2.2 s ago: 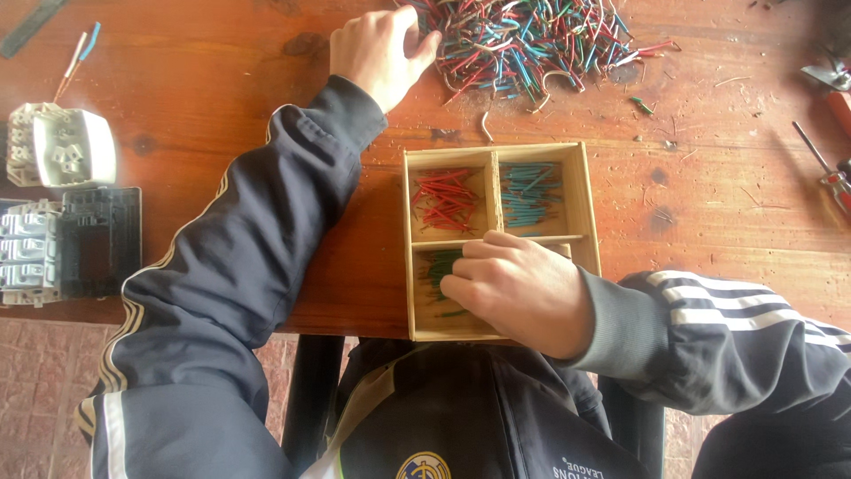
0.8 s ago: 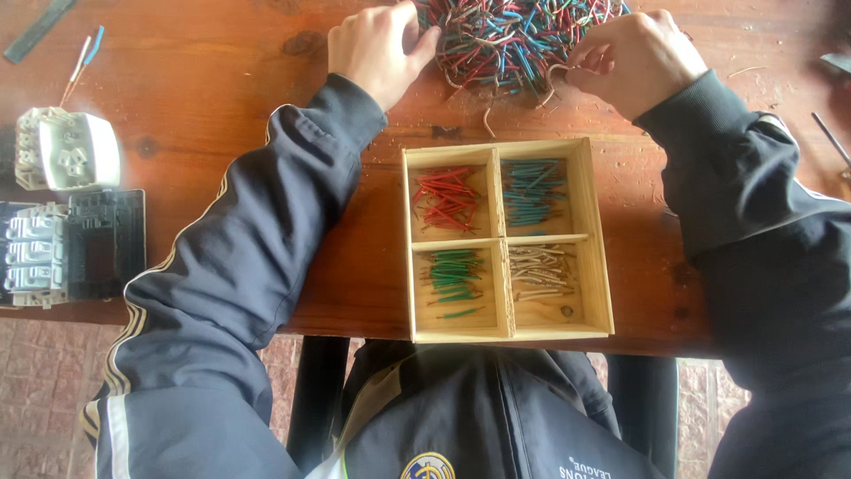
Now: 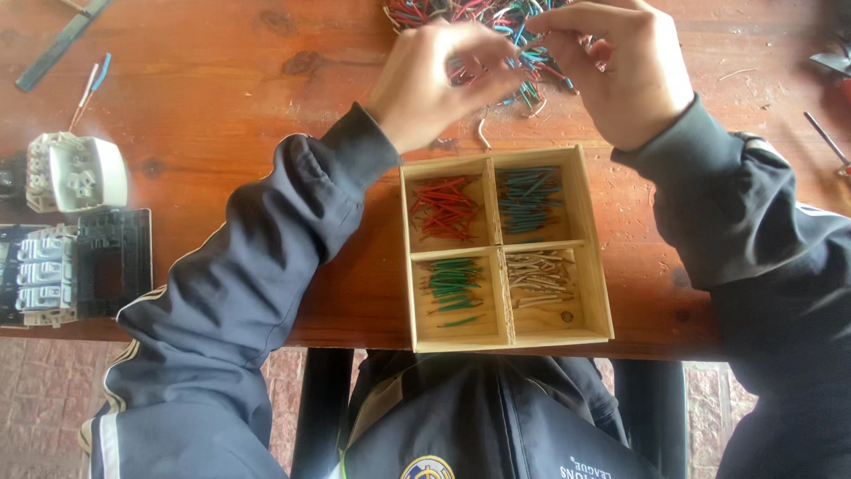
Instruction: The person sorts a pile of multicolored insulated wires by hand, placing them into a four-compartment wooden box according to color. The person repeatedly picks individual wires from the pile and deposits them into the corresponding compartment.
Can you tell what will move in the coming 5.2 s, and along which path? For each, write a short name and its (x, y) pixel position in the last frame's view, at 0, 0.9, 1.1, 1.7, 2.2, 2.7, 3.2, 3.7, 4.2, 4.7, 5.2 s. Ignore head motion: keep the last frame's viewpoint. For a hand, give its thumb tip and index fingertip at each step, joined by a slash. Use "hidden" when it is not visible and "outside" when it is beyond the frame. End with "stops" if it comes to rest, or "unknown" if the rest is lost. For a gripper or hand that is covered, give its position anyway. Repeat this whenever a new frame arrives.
white insulated wire: (529, 44) (527, 78) (543, 76) (548, 100) hidden hidden hidden hidden hidden hidden hidden
red insulated wire: hidden hidden hidden hidden hidden hidden hidden hidden (497, 109) (450, 184) hidden
left hand: (525, 72)/(513, 47) (502, 76)/(512, 85) (508, 79)/(511, 87) (532, 101)/(520, 116) (534, 101)/(509, 101) (490, 52)/(439, 75) (454, 81)/(431, 73) (450, 70)/(430, 71) (464, 104)/(458, 105) (419, 183)/(409, 180) (421, 200)/(421, 176)
right hand: (549, 41)/(527, 36) (555, 74)/(531, 81) (543, 92)/(537, 92) (555, 116)/(565, 130) (585, 215)/(590, 236) (561, 288)/(575, 300) (577, 96)/(594, 104) (537, 75)/(537, 82) stops

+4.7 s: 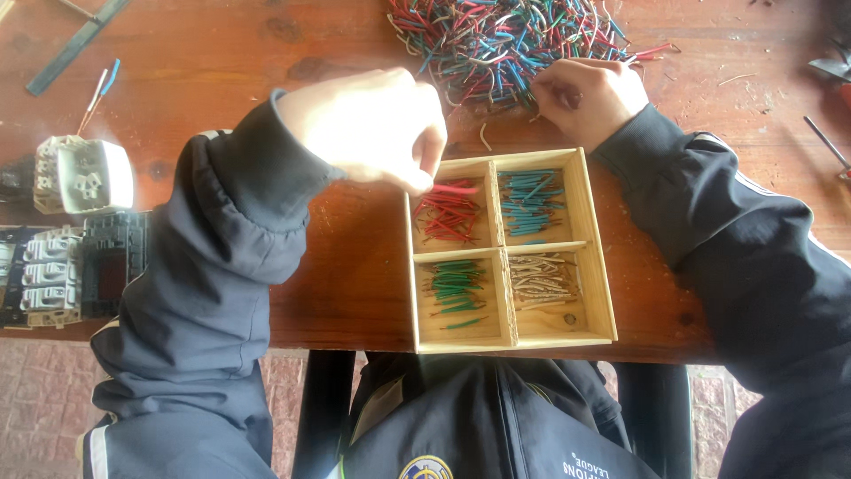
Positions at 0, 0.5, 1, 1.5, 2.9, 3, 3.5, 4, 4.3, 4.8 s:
red insulated wire: hidden hidden hidden hidden hidden hidden (469, 90) (455, 91) (447, 153) (447, 183)
left hand: (423, 188)/(413, 185) (425, 205)/(424, 181) (463, 103)/(438, 95) (429, 114)/(421, 118) (469, 106)/(449, 92) (471, 102)/(455, 90) (450, 90)/(447, 91) (429, 86)/(422, 81) (426, 120)/(426, 118) (427, 172)/(418, 166)

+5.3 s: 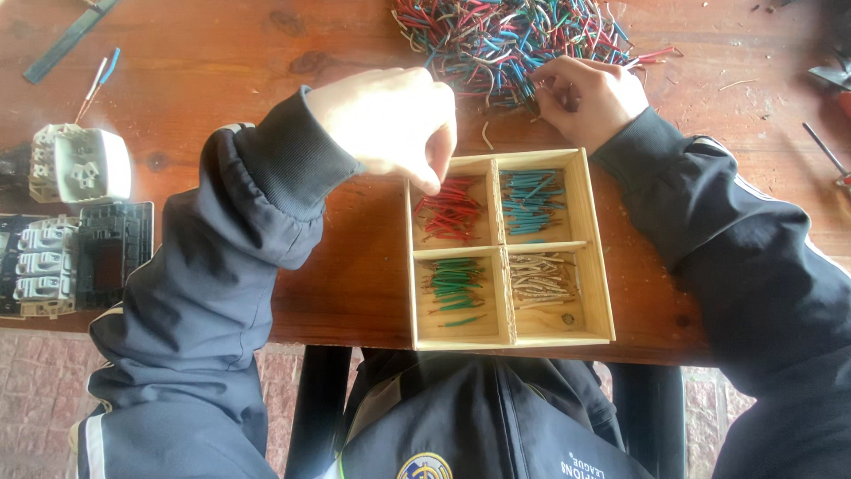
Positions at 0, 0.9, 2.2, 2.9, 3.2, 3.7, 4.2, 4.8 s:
left hand: (432, 191)/(426, 181) (438, 216)/(435, 184) (459, 193)/(446, 171) (483, 150)/(465, 155) (511, 106)/(494, 87) (500, 84)/(488, 103) (501, 83)/(487, 92) (505, 91)/(483, 94)
right hand: (541, 93)/(538, 82) (539, 93)/(538, 82) (541, 90)/(537, 85) (554, 90)/(555, 92) (532, 85)/(533, 88) (522, 100)/(525, 93) (533, 80)/(532, 84) (517, 110)/(514, 109)

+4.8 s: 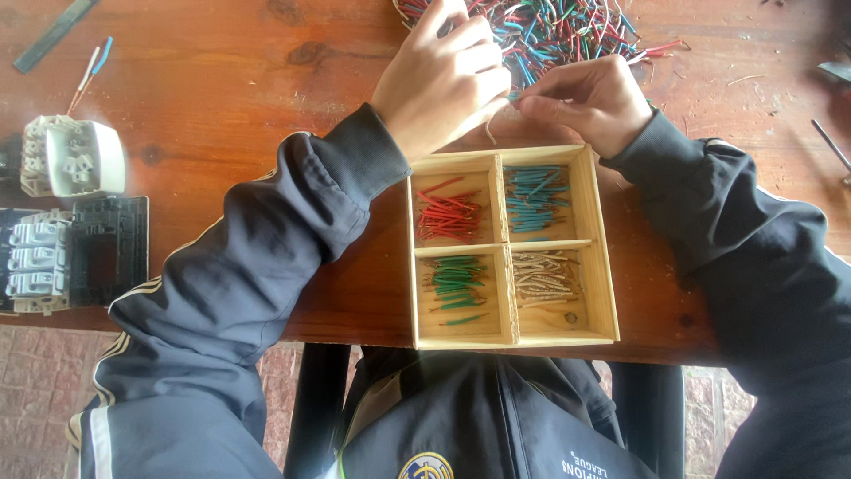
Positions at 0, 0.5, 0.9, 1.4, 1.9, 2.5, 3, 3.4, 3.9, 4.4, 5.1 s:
green insulated wire: (515, 96) (517, 99) (515, 99) (513, 96) (516, 95) (488, 90) (462, 270) hidden hidden hidden hidden
red insulated wire: hidden hidden hidden hidden hidden hidden hidden hidden hidden (454, 69) (451, 40)
left hand: (510, 86)/(487, 89) (510, 93)/(489, 99) (512, 100)/(490, 103) (499, 100)/(490, 99) (500, 86)/(480, 79) (469, 72)/(455, 88) (448, 244)/(440, 238) (453, 273)/(443, 223) (447, 75)/(417, 67) (443, 73)/(433, 74) (426, 43)/(421, 37)
right hand: (521, 106)/(518, 104) (523, 97)/(529, 100) (528, 93)/(530, 97) (533, 91)/(536, 93) (533, 93)/(541, 99) (556, 80)/(535, 90) (546, 78)/(545, 89) (545, 85)/(539, 99) (541, 98)/(534, 100) stops

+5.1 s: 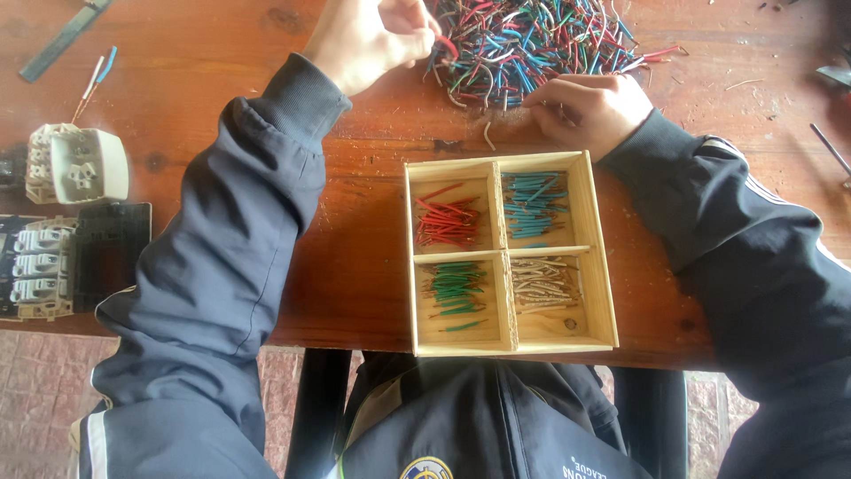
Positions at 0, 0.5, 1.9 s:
red insulated wire: (447, 44) (511, 78) (511, 93)
left hand: (422, 47)/(418, 41) (497, 83)/(481, 79) (493, 84)/(499, 87)
right hand: (540, 103)/(532, 102) (526, 96)/(534, 67) (521, 112)/(522, 93)

